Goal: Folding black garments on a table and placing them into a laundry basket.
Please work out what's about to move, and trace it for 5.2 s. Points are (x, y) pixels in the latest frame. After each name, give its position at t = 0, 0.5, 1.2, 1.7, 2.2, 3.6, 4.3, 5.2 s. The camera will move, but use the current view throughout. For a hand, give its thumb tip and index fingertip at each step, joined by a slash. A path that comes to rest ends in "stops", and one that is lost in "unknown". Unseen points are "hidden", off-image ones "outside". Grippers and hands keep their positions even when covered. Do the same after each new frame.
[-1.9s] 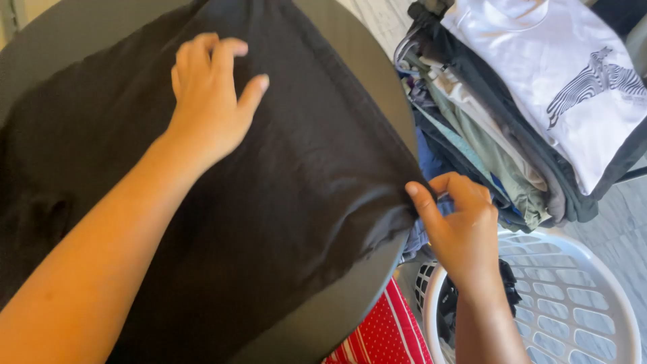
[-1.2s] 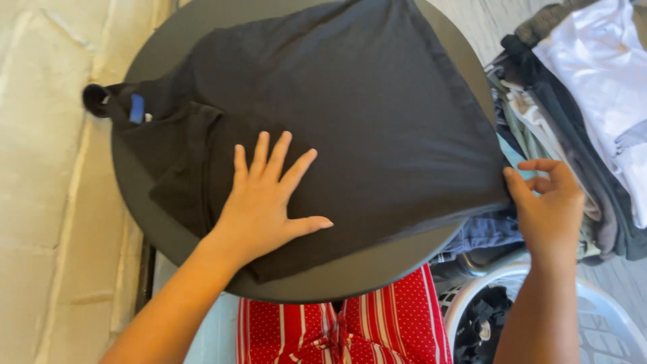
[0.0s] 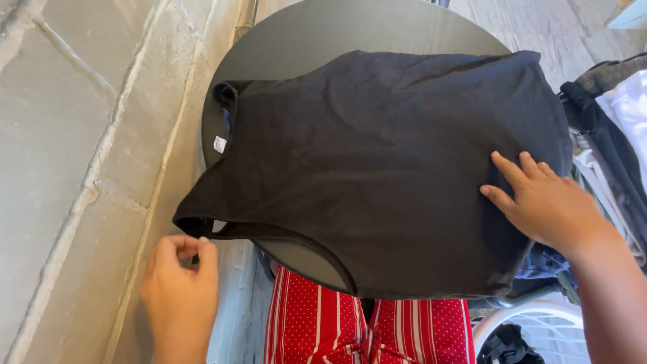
black tank top: (384, 177) (376, 180) (373, 175) (373, 175) (373, 178) (383, 169) (377, 172) (352, 155)
left hand: (202, 246)/(197, 249) (302, 103)/(291, 86) (388, 70)/(389, 50) (380, 63)/(370, 41) (322, 64)/(321, 65) (207, 58)/(217, 46) (302, 27)/(321, 1) (370, 54)/(368, 34)
right hand: (484, 189)/(497, 155) (363, 116)/(365, 87) (396, 87)/(402, 58) (461, 66)/(480, 48) (442, 71)/(455, 51) (377, 43)/(379, 41) (385, 40)/(384, 22) (477, 57)/(477, 40)

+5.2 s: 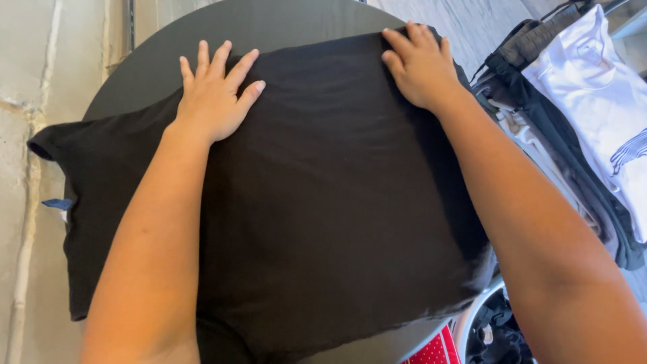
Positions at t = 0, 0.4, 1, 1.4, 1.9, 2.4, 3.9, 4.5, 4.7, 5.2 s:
black tank top: (278, 197) (279, 200) (285, 202) (289, 219) (283, 222) (275, 227) (285, 212) (279, 206) (282, 200) (277, 214)
left hand: (259, 81)/(255, 53) (242, 68)/(241, 64) (241, 90)/(234, 73) (238, 170)/(253, 161) (250, 174)/(257, 169) (296, 132)/(307, 127) (303, 128)/(291, 107) (266, 119)/(241, 87) (291, 125)/(290, 93) (325, 159)/(318, 158)
right hand: (388, 52)/(386, 30) (417, 33)/(415, 31) (471, 47)/(476, 29) (471, 144)/(463, 136) (478, 148)/(466, 142) (409, 128)/(385, 103) (398, 75)/(397, 49) (407, 97)/(416, 64) (430, 89)/(435, 63) (389, 144)/(406, 144)

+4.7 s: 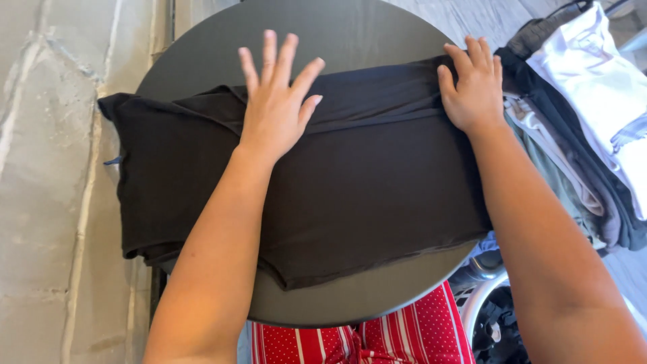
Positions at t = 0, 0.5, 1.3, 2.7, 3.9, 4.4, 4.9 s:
black tank top: (303, 172) (303, 174) (304, 169) (302, 131) (295, 133) stops
left hand: (319, 94)/(320, 64) (347, 126)/(341, 123) (316, 273)/(329, 260) (255, 114)/(259, 105) (235, 130)/(238, 122) (269, 124)/(271, 125) (301, 168)/(312, 179)
right hand: (443, 68)/(448, 46) (406, 115)/(420, 115) (386, 260)/(375, 242) (482, 113)/(481, 102) (484, 83)/(472, 68) (483, 75)/(487, 64) (509, 120)/(501, 101)

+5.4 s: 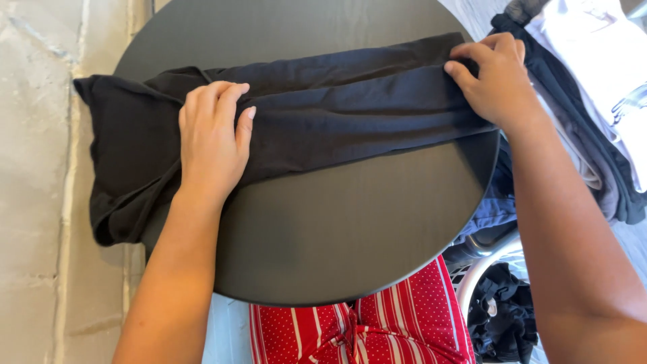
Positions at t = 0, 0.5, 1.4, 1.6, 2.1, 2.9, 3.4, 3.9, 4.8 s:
black tank top: (278, 121) (281, 122) (279, 126) (278, 125) (282, 123) (299, 119) (297, 123) (309, 122) (306, 124)
left hand: (247, 111)/(245, 88) (255, 144)/(244, 137) (236, 108)/(226, 103) (240, 115)/(229, 108) (342, 140)/(344, 101) (404, 153)/(402, 103) (216, 185)/(203, 170) (106, 170)/(124, 155) (81, 171)/(86, 181)
right hand: (449, 65)/(452, 55) (528, 64)/(531, 58) (474, 65)/(471, 49) (466, 76)/(471, 55) (353, 125)/(343, 91) (406, 86)/(399, 50) (361, 101)/(354, 70) (365, 101)/(359, 70) (368, 102)/(362, 73)

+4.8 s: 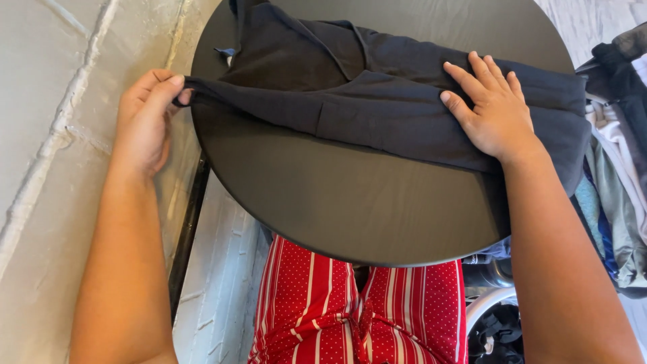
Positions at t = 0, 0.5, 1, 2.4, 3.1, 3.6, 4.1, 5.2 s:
left hand: (179, 80)/(181, 91) (219, 19)/(229, 13) (234, 1)/(220, 6) outside (220, 8)/outside (244, 25)/(243, 13) (257, 115)/(242, 114) (382, 93)/(377, 88)
right hand: (447, 93)/(447, 65) (444, 96)/(445, 67) (445, 95)/(445, 68) (447, 93)/(448, 67) (447, 93)/(447, 68) (446, 94)/(445, 69) (443, 96)/(444, 69) (465, 108)/(469, 103)

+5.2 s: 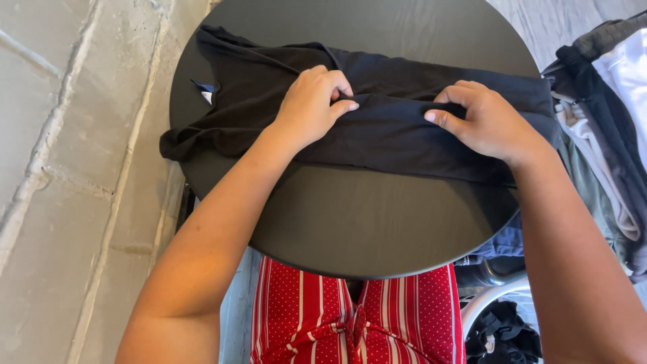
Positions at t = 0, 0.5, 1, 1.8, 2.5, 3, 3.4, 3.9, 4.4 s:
black tank top: (364, 111) (359, 111) (350, 112) (350, 110) (354, 110) (354, 117) (335, 141) (331, 152) (335, 152)
left hand: (353, 105)/(347, 101) (342, 101)/(334, 93) (262, 148)/(250, 125) (333, 65)/(313, 44) (262, 61)/(254, 42) (402, 139)/(399, 94) (365, 172)/(363, 119) (349, 178)/(338, 124) (341, 170)/(351, 142)
right hand: (431, 114)/(435, 109) (425, 109)/(433, 106) (340, 178)/(323, 137) (339, 177)/(327, 134) (343, 178)/(330, 137) (417, 125)/(424, 97) (382, 176)/(399, 133) (487, 155)/(494, 143) (510, 152)/(519, 140)

